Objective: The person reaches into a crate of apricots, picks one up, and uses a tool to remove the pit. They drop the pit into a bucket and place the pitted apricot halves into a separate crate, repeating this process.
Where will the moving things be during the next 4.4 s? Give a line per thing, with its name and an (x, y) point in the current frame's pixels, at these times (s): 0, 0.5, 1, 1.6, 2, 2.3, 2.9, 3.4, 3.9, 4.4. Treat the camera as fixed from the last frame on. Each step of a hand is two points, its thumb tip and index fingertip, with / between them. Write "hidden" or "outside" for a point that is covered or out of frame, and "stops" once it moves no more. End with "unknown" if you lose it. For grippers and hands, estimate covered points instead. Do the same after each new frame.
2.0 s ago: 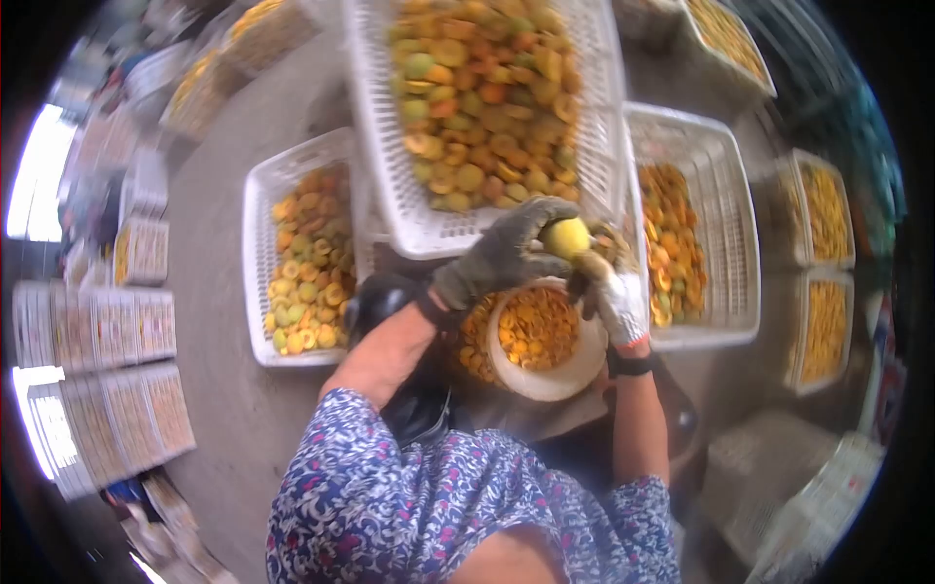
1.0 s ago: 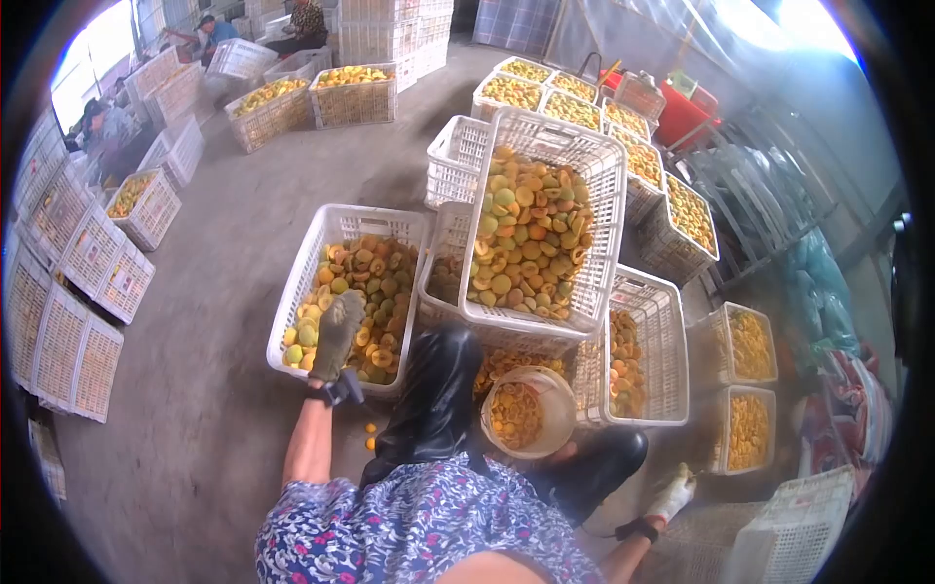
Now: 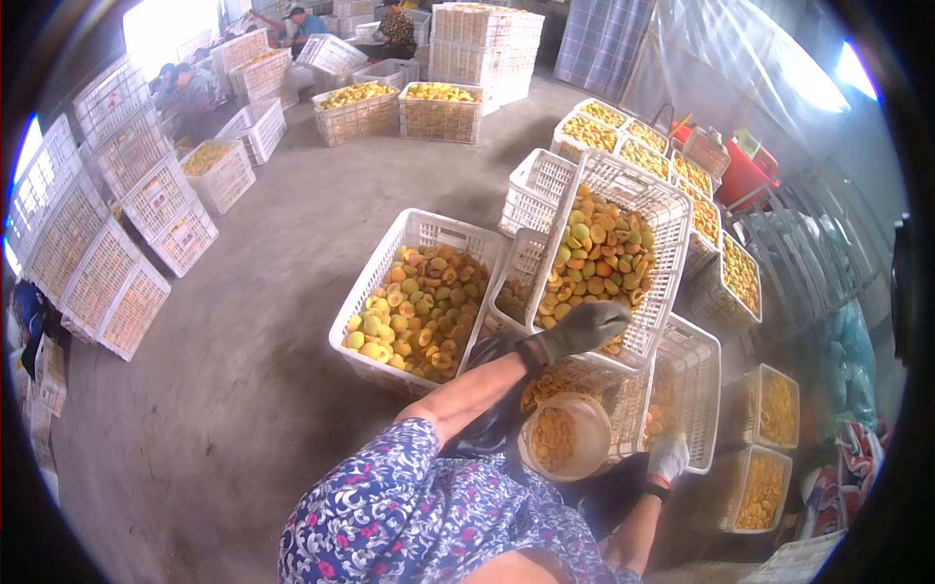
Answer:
left hand: (627, 325)/(628, 321) (597, 307)/(599, 306) (575, 305)/(574, 302) (523, 281)/(528, 287) (537, 290)/(537, 293) (540, 288)/(540, 290) (588, 319)/(591, 311) (592, 355)/(594, 346) (584, 362)/(588, 355) (586, 361)/(591, 353)
right hand: (666, 431)/(674, 429) (663, 435)/(673, 429) (663, 430)/(668, 431) (674, 449)/(679, 449) (679, 459)/(686, 458) (676, 447)/(680, 450) (702, 342)/(714, 331) (780, 214)/(784, 203) (658, 181)/(660, 171) (633, 176)/(629, 171)

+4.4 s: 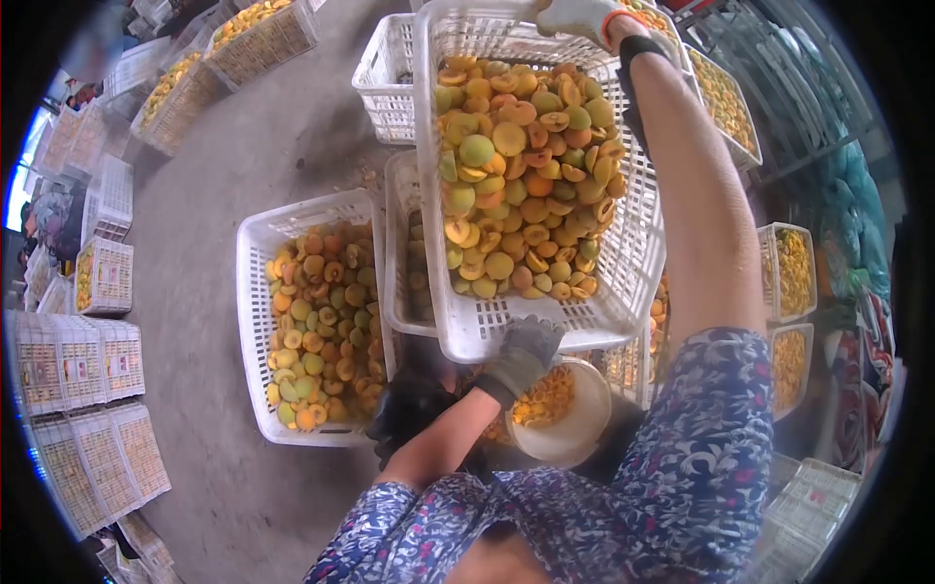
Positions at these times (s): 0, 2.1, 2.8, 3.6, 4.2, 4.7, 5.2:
white plastic crate of apricot halves: (535, 182) (554, 217) (544, 213) stops
metal pitting tool: hidden hidden (761, 436) (744, 398) (713, 422) (699, 400) (698, 352)
yellow apricot half: hidden hidden hidden hidden (638, 392) (626, 358) (628, 358)
left hand: (550, 349)/(556, 332) (571, 352)/(576, 332) (565, 382)/(565, 375) (555, 399)/(554, 391) (645, 401)/(647, 367) (624, 333)/(642, 341) (629, 338)/(643, 345)
right hand: (547, 23)/(534, 13) (633, 91)/(630, 56) (747, 434)/(760, 414) (727, 390)/(735, 376) (704, 440)/(710, 410) (690, 408)/(701, 392) (686, 371)/(688, 361)

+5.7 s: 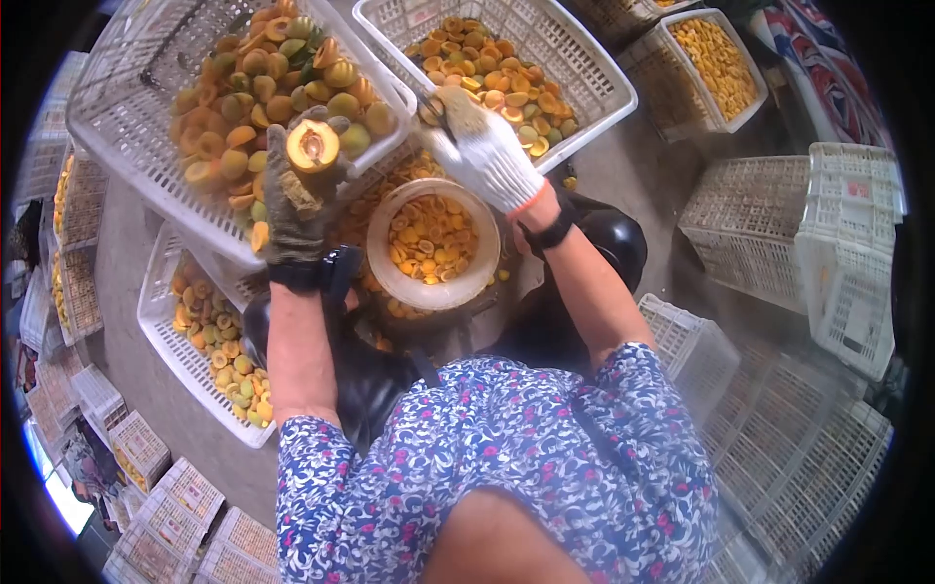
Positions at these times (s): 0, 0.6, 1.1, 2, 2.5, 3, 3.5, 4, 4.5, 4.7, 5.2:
metal pitting tool: (434, 112) (628, 24) (514, 62) (374, 143) (364, 145) (363, 166) (367, 179) (367, 220) (372, 188) (374, 176) (379, 144)
yellow apricot half: (313, 146) (323, 146) (328, 142) (338, 136) (347, 141) (349, 153) (358, 160) (363, 192) (426, 68) hidden hidden
left hand: (277, 135)/(324, 119) (287, 131)/(335, 114) (272, 140)/(317, 121) (300, 122)/(349, 105) (314, 134)/(347, 117) (324, 141)/(352, 132) (328, 130)/(366, 137) (351, 163)/(380, 187) (325, 115)/(315, 92) (319, 160)/(323, 128) (315, 143)/(316, 128)
right hand: (424, 141)/(428, 114) (596, 28)/(591, 24) (128, 321)/(104, 297) (395, 176)/(390, 165) (374, 174)/(376, 156) (375, 194)/(377, 182) (376, 196)/(380, 183) (375, 237)/(393, 249) (431, 236)/(432, 233) (431, 234)/(431, 230) (384, 180)/(385, 162)

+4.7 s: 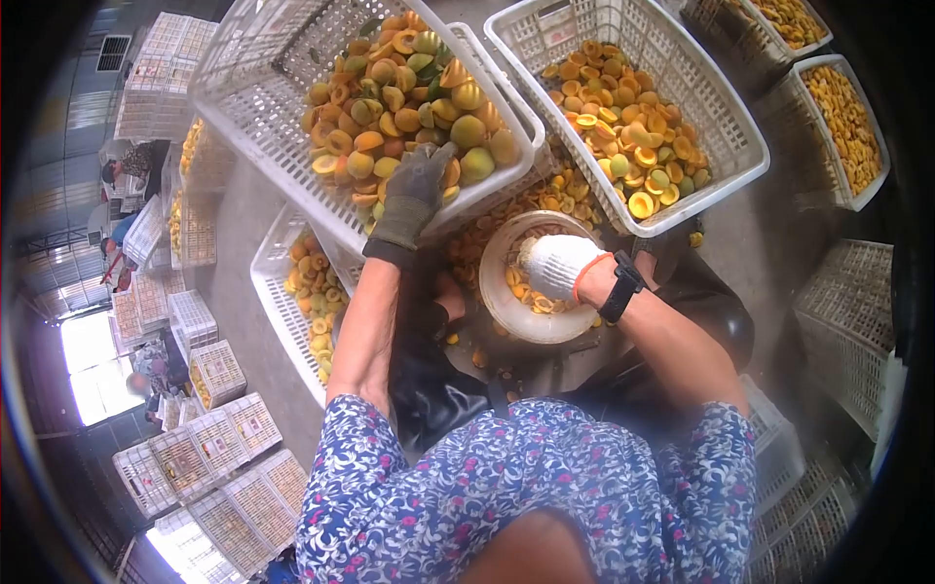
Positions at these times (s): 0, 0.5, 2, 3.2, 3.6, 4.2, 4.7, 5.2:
metal pitting tool: (483, 212) (492, 182) (489, 181) (469, 244) (472, 227) (476, 201) (480, 182) (470, 195)
orange apricot half: (450, 172) (443, 169) (470, 167) (465, 226) (399, 192) hidden hidden hidden
green apricot half: (476, 165) (476, 165) (476, 165) (476, 165) (476, 165) (458, 149) (462, 178) (452, 192)
left hand: (441, 179)/(447, 148) (429, 171)/(434, 153) (481, 185)/(455, 150) (452, 192)/(470, 216) (383, 171)/(412, 162) (466, 152)/(457, 134) (446, 169)/(475, 164) (442, 170)/(467, 168)
right hand: (535, 275)/(537, 270) (491, 220)/(496, 200) (492, 223)/(491, 213) (465, 276)/(473, 282) (538, 285)/(538, 277) (543, 271)/(541, 264) (490, 214)/(499, 191) (480, 227)/(487, 208)

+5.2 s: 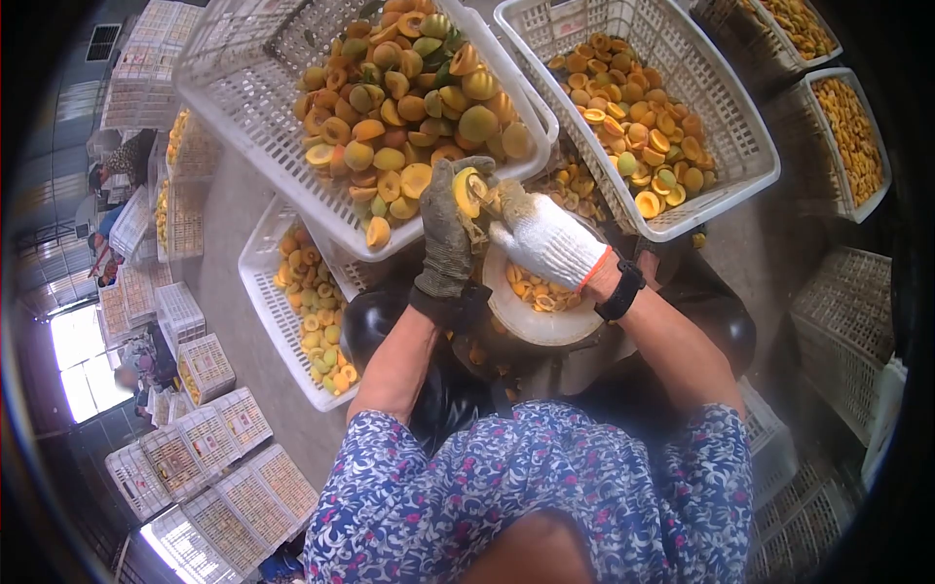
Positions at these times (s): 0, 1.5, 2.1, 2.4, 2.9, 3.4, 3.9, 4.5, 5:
metal pitting tool: (485, 194) (522, 258) (519, 240) (499, 187) (498, 171) (497, 193) (478, 219) hidden hidden
green apricot half: (467, 191) (541, 98) hidden hidden hidden hidden hidden hidden hidden
yellow apricot half: hidden hidden (465, 148) (460, 164) (482, 161) (483, 182) (479, 203) (457, 160) hidden
left hand: (456, 166)/(482, 164) (472, 112)/(463, 80) (461, 174)/(451, 126) (446, 180)/(438, 141) (485, 184)/(462, 140) (447, 158)/(483, 147) (454, 164)/(488, 185) (398, 145)/(435, 128) (519, 136)/(505, 118)
right hand: (496, 230)/(503, 208) (542, 276)/(543, 272) (528, 257)/(529, 245) (517, 231)/(511, 218) (510, 224)/(509, 213) (504, 226)/(511, 216) (482, 251)/(482, 249) (551, 291)/(549, 289) (549, 259)/(547, 248)

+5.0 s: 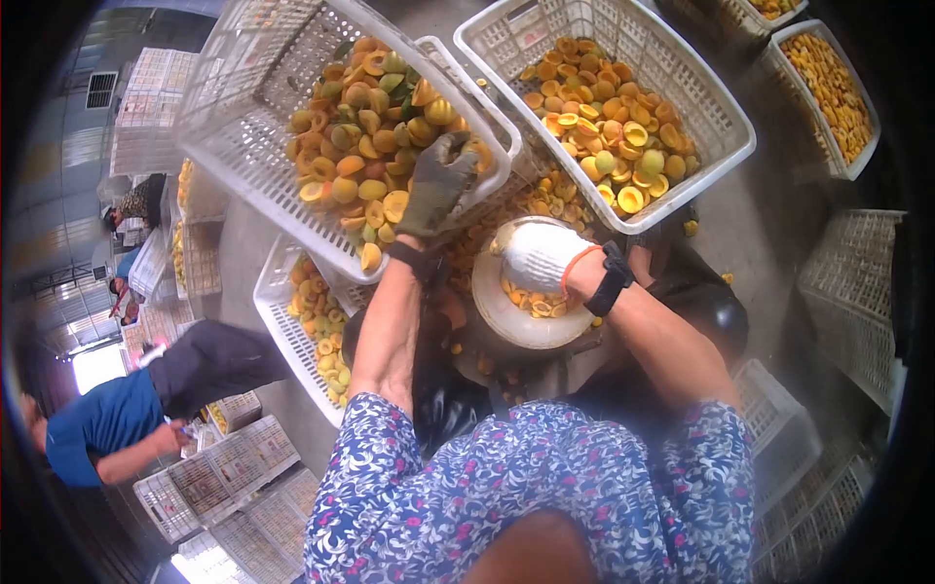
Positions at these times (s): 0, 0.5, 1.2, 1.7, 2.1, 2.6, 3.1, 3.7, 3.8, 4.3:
metal pitting tool: hidden (462, 188) (463, 209) (466, 229) (470, 242) hidden hidden (483, 178) (486, 175) (472, 182)
orange apricot half: (473, 155) (436, 186) (446, 203) (454, 216) (454, 220) (413, 212) hidden hidden hidden hidden
left hand: (475, 154)/(464, 138) (414, 188)/(421, 172) (415, 192)/(446, 176) (422, 186)/(466, 196) (443, 194)/(465, 216) (395, 183)/(422, 186) (472, 156)/(451, 143) (436, 188)/(441, 172) (432, 187)/(436, 168) (452, 188)/(440, 167)
right hand: (517, 265)/(517, 255) (481, 230)/(479, 215) (476, 247)/(470, 236) (476, 252)/(476, 236) (475, 262)/(480, 251) (530, 278)/(530, 273) (518, 258)/(520, 252) (477, 197)/(485, 195) (478, 198)/(485, 196) (487, 222)/(483, 212)

